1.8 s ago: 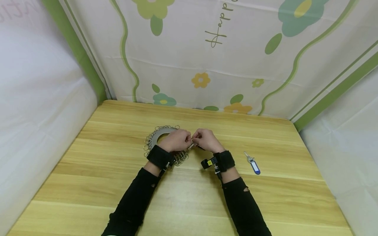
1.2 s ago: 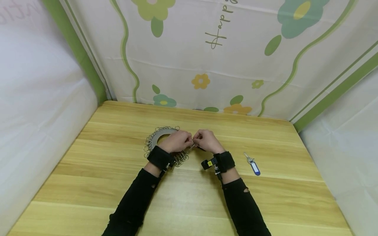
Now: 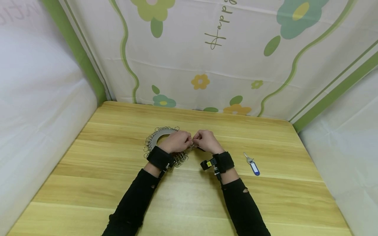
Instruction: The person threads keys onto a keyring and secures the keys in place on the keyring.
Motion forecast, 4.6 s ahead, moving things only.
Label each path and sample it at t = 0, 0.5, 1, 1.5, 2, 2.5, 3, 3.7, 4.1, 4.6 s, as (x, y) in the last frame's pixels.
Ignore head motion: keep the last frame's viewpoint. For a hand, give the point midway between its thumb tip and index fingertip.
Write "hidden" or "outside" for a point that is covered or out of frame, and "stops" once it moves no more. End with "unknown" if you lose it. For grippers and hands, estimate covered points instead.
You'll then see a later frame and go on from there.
key with green tag: (193, 146) (193, 147) (193, 147) (193, 147) (193, 147) (192, 151) (195, 156) (196, 153) (198, 154) (201, 156)
left hand: (190, 144) (189, 144) (189, 145) (191, 144) (190, 145) (188, 148) (189, 150) (182, 143) (180, 142) (179, 144)
right hand: (193, 141) (192, 142) (193, 141) (193, 141) (193, 142) (193, 145) (193, 151) (197, 155) (198, 155) (212, 150)

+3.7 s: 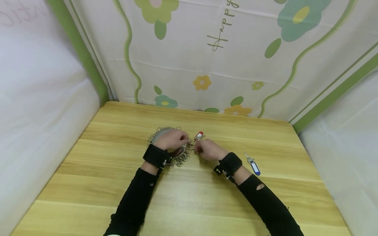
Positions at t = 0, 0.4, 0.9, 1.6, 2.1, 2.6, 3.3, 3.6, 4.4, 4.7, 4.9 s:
left hand: (184, 143) (182, 141) (181, 144) (176, 146) (184, 154) (183, 155) (186, 157) (184, 158) (184, 161) (185, 157) (188, 156)
right hand: (199, 155) (199, 154) (213, 150) (241, 159) (252, 171) (255, 174) (251, 171) (252, 169) (251, 158) stops

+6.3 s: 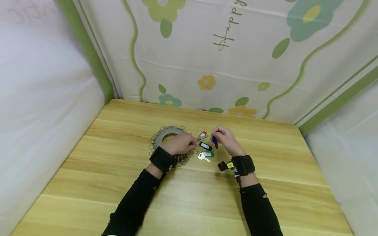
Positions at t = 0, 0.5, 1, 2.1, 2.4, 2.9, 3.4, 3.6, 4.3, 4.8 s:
key with blue tag: (214, 141) (209, 146) (204, 148) hidden hidden (199, 150) (201, 152) (199, 152) stops
right hand: (212, 134) (203, 142) (197, 143) (193, 147) (193, 147) (195, 146) stops

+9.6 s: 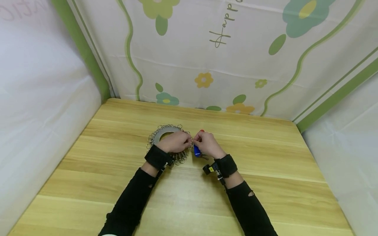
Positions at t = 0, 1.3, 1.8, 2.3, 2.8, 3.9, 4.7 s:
left hand: (189, 146) (188, 146) (188, 146) (187, 146) (189, 146) (188, 147) (191, 155)
right hand: (192, 143) (193, 143) (193, 143) (191, 143) (193, 142) (191, 143) (197, 157)

